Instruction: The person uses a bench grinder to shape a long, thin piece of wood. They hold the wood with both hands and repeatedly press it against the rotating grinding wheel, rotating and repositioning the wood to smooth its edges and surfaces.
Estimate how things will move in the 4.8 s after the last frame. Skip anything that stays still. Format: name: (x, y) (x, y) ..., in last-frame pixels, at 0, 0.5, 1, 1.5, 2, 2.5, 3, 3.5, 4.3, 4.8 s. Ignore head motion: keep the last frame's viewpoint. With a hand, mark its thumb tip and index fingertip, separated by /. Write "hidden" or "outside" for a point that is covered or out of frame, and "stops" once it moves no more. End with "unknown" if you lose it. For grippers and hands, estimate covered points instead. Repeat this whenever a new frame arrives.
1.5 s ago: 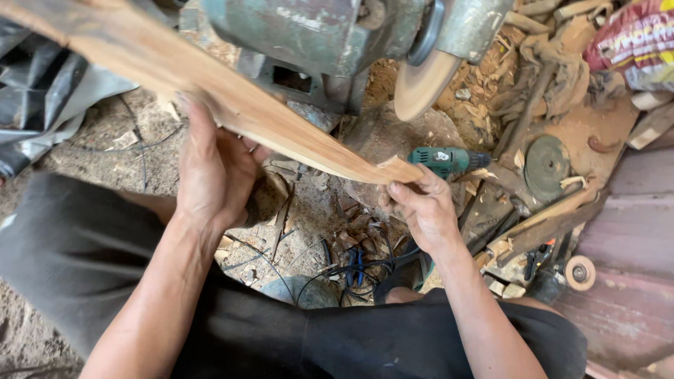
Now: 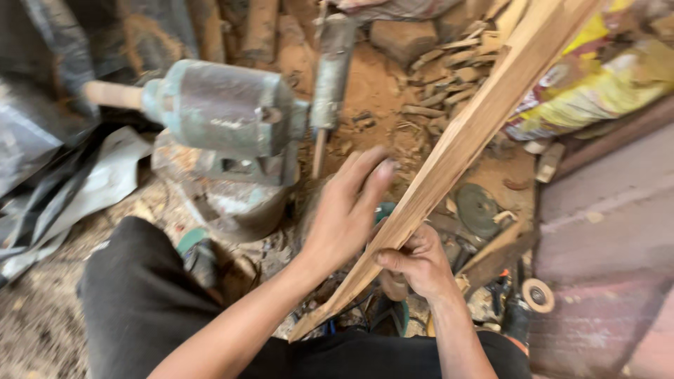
long carved wooden sheath piece: (458, 147) (399, 225) (374, 229) (354, 198) (331, 208) (336, 216) (339, 216) (340, 218) (337, 218) (340, 214)
left hand: (390, 178)/(390, 164) (393, 250)/(404, 260) (368, 233)/(389, 249) (345, 237)/(355, 235) (318, 228)/(323, 225) (317, 208)/(328, 203) (317, 205)/(326, 194) (320, 205)/(333, 192) (318, 206)/(326, 196) (316, 204)/(332, 191)
right hand: (379, 257)/(377, 232) (427, 192)/(414, 175) (380, 190)/(364, 201) (365, 170)/(353, 178) (340, 159)/(329, 162) (356, 166)/(340, 168) (352, 165)/(339, 170) (355, 162)/(338, 165) (356, 168)/(347, 174) (353, 168)/(341, 170)

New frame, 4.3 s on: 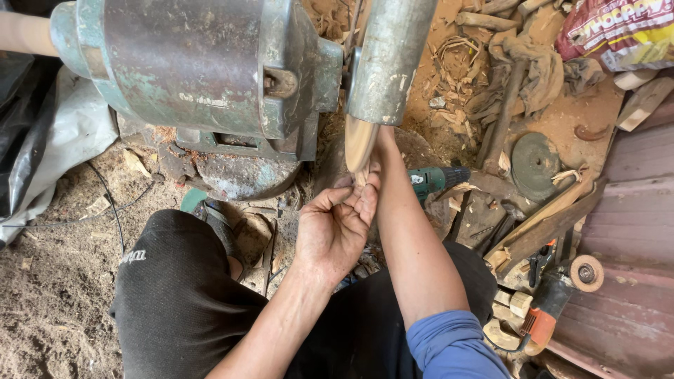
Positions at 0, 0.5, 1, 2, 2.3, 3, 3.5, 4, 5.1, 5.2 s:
long carved wooden sheath piece: (361, 176) (367, 172) (365, 172) (403, 158) (420, 145) (359, 184) (364, 188) (370, 179) (361, 180) (360, 179)
left hand: (347, 190)/(356, 174) (344, 188)/(365, 169) (335, 179)/(359, 161) (388, 272)/(403, 268) (417, 308)/(423, 272) (348, 222)/(356, 212) (351, 200)/(360, 191) (350, 201)/(363, 180) (348, 189)/(363, 178) (351, 192)/(354, 189)
right hand: (381, 97)/(368, 101) (378, 97)/(361, 99) (377, 101)/(362, 102) (422, 101)/(389, 107) (434, 94)/(399, 105) (368, 93)/(350, 99) (378, 95)/(359, 99) (381, 93)/(360, 95) (368, 95)/(354, 99) (367, 95)/(353, 99)

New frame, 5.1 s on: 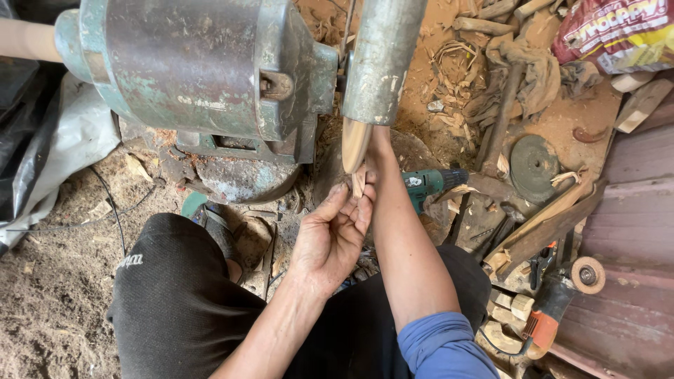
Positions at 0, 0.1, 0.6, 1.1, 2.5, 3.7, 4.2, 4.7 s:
long carved wooden sheath piece: (358, 181) (357, 181) (397, 159) (378, 135) (355, 178) (355, 156) (359, 159) (358, 193)
left hand: (342, 188)/(357, 177) (345, 192)/(348, 188) (381, 277)/(389, 264) (383, 234)/(376, 223) (368, 191)/(345, 178) (381, 213)/(374, 212) (380, 272)/(379, 266) (376, 326)/(369, 313)
right hand: (366, 98)/(353, 102) (365, 97)/(352, 102) (406, 107)/(383, 106) (401, 71)/(377, 70) (372, 102)/(351, 103) (355, 85)/(348, 91) (371, 97)/(373, 85) (363, 141)/(367, 122)

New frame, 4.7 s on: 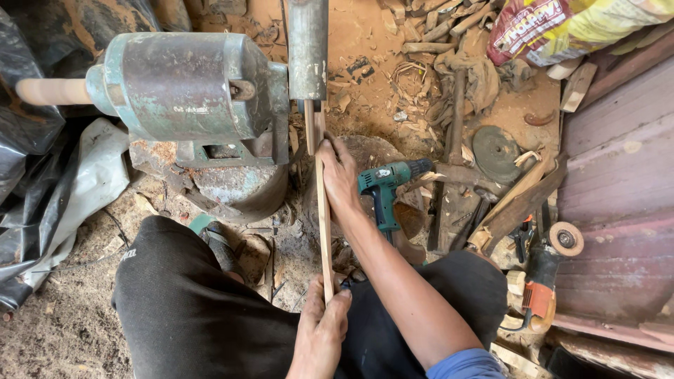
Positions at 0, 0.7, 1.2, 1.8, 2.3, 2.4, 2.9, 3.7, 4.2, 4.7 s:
long carved wooden sheath piece: (321, 184) (322, 230) (325, 258) (383, 238) (404, 244) (404, 242) (394, 244) (399, 176) (377, 174) (330, 139)
left hand: (346, 294)/(341, 285) (347, 369)/(339, 360) outside/(345, 375) outside/(348, 368) outside/(406, 341) outside/(399, 339) outside/(413, 342) (393, 252)/(405, 248) (373, 239)/(385, 233) (319, 180)/(331, 182)
right hand: (322, 144)/(328, 133) (326, 196)/(327, 177) (328, 232)/(327, 206) (405, 206)/(373, 193) (418, 180)/(379, 172) (418, 180)/(381, 170) (395, 169)/(380, 153) (410, 122)/(380, 135) (385, 122)/(361, 136) (341, 104)/(325, 114)

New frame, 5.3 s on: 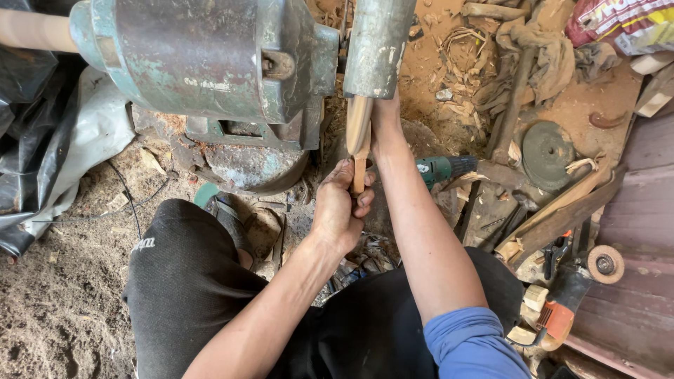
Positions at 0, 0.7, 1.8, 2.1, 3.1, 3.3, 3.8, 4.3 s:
long carved wooden sheath piece: (361, 142) (364, 161) (359, 212) (358, 223) (434, 213) (446, 236) (481, 276) (481, 264)
left hand: (346, 161)/(360, 162) (351, 211)/(365, 213) (347, 315)/(363, 313) (344, 335)/(362, 323) (357, 360)/(352, 329) outside/(407, 328) outside/(496, 373) outside/(484, 360)
right hand: (373, 75)/(364, 73) (375, 106)/(360, 99) (371, 197)/(365, 171) (373, 225)/(366, 193) (466, 252)/(424, 220) (482, 246)/(443, 213) (500, 223)/(465, 191) (517, 201)/(452, 187)

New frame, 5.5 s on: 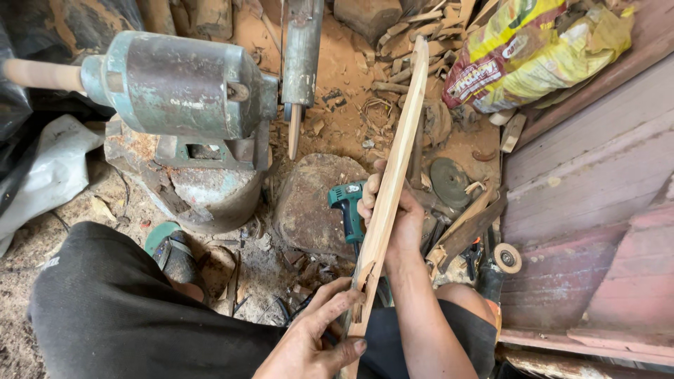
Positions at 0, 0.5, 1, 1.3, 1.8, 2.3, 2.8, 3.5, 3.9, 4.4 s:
long carved wooden sheath piece: (392, 189) (388, 184) (363, 175) (368, 187) (359, 186) (355, 184) (368, 169) (370, 152) (358, 167) (347, 167)
left hand: (361, 345)/(363, 303) (349, 339)/(353, 299) (325, 278)/(337, 256) (325, 263)/(337, 249) (330, 266)/(340, 255) (306, 253)/(324, 257) (299, 239)/(299, 228) (326, 270)/(297, 217) (313, 284)/(306, 242) (315, 280)/(306, 239)
right hand: (396, 182)/(379, 165) (390, 182)/(375, 167) (389, 175)/(358, 163) (399, 177)/(363, 166) (383, 179)/(357, 170) (368, 193)/(363, 181) (358, 190)/(364, 179) (337, 201)/(347, 194) (339, 200)/(344, 199) (323, 220)/(325, 219)

